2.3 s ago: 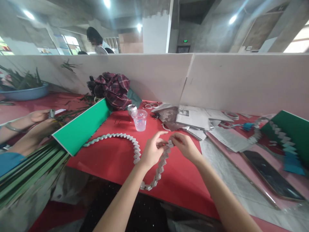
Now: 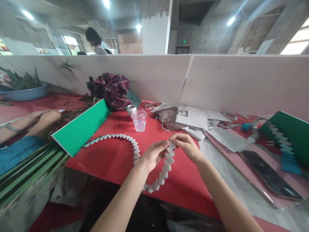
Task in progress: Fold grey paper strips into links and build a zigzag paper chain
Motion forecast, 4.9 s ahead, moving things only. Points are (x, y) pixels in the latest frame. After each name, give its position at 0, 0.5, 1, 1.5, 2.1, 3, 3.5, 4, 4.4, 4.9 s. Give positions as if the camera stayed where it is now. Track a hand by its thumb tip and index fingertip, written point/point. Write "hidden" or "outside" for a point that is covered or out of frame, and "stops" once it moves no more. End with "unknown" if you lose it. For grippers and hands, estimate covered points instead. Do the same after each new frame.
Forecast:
grey zigzag paper chain: (136, 155) (137, 155) (137, 156) (137, 157) (136, 153) (136, 149) (136, 150) (137, 154) stops
left hand: (169, 142)/(170, 149) (165, 139)/(168, 140) (162, 138)/(165, 140) (164, 139)/(168, 141) (165, 138)/(166, 138) (166, 140)/(167, 138) (163, 137)/(164, 138) (163, 139)/(164, 142) (164, 138)/(165, 140) (169, 143)/(170, 145)
right hand: (171, 139)/(170, 144) (169, 137)/(167, 140) (166, 147)/(169, 141) (166, 147)/(170, 143) (166, 142)/(169, 139) (167, 140)/(167, 142) (167, 141)/(167, 144) (165, 143)/(167, 149) (166, 142)/(170, 150) (169, 138)/(171, 144)

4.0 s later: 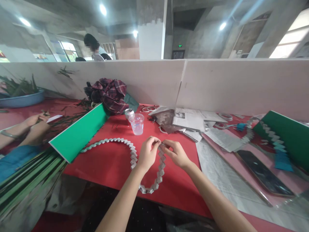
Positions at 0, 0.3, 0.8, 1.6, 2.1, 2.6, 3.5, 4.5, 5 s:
grey zigzag paper chain: (134, 158) (134, 158) (134, 156) (133, 157) (134, 158) (134, 158) (134, 158) (164, 166) (168, 171)
left hand: (159, 142)/(161, 145) (161, 141)/(162, 143) (165, 145)/(167, 147) (169, 155)/(169, 156) (172, 159)/(171, 159) (167, 146)/(168, 148) (176, 162)/(167, 150) (133, 146)/(127, 141) unknown
right hand: (161, 146)/(164, 152) (162, 145)/(166, 152) (165, 140)/(168, 147) (164, 140)/(165, 146) (168, 134)/(166, 142) (167, 138)/(162, 140) (176, 149)/(166, 146) (288, 202)/(279, 194) (290, 199)/(286, 194)

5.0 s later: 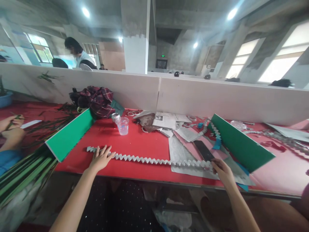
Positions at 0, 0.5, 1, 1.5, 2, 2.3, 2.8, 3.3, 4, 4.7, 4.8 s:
grey zigzag paper chain: (147, 160) (140, 159) (136, 158) (136, 157) (140, 159) (140, 159) (141, 161) (140, 159) (136, 158) stops
right hand: (211, 163)/(211, 161) (203, 162)/(202, 161) (206, 163)/(204, 163) (207, 168)/(206, 167) (202, 184)/(201, 172) (206, 191)/(203, 182) (208, 201)/(210, 217) (211, 190)/(207, 184) (198, 184)/(197, 171) (200, 183)/(198, 174) (200, 182)/(198, 175)

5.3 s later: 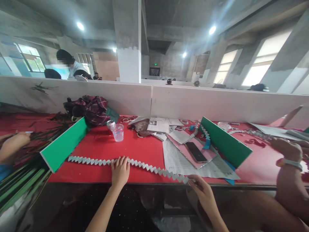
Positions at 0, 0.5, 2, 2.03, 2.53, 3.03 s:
grey zigzag paper chain: (131, 162) (127, 161) (115, 156) stops
black smartphone: (196, 151) (196, 151) (193, 150) (193, 150) (170, 153) (161, 150)
left hand: (128, 163)/(129, 158) (122, 165)/(124, 157) (117, 163)/(116, 156) stops
right hand: (189, 181)/(188, 178) (186, 178)/(185, 176) (192, 155)/(201, 150) (192, 155)/(201, 150) (172, 160)/(177, 152) (178, 142)/(177, 140)

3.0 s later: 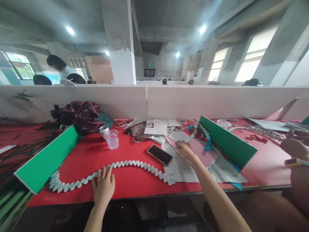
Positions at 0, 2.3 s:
plastic pack of coloured paper: (194, 151) (184, 174)
left hand: (111, 175)/(110, 166) (158, 163)/(162, 154)
right hand: (177, 145)/(176, 143) (226, 194)/(222, 186)

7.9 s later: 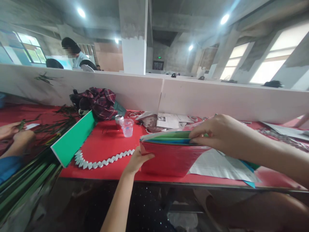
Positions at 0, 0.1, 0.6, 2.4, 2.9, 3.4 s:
plastic pack of coloured paper: (170, 157) (170, 156) (173, 150) (173, 150) (168, 154) (169, 159)
light green paper sheet: (171, 135) (171, 133) (175, 123) hidden (204, 167) (204, 167)
right hand: (194, 135)/(191, 143) (192, 135)/(191, 142) (185, 125)/(192, 129) unknown

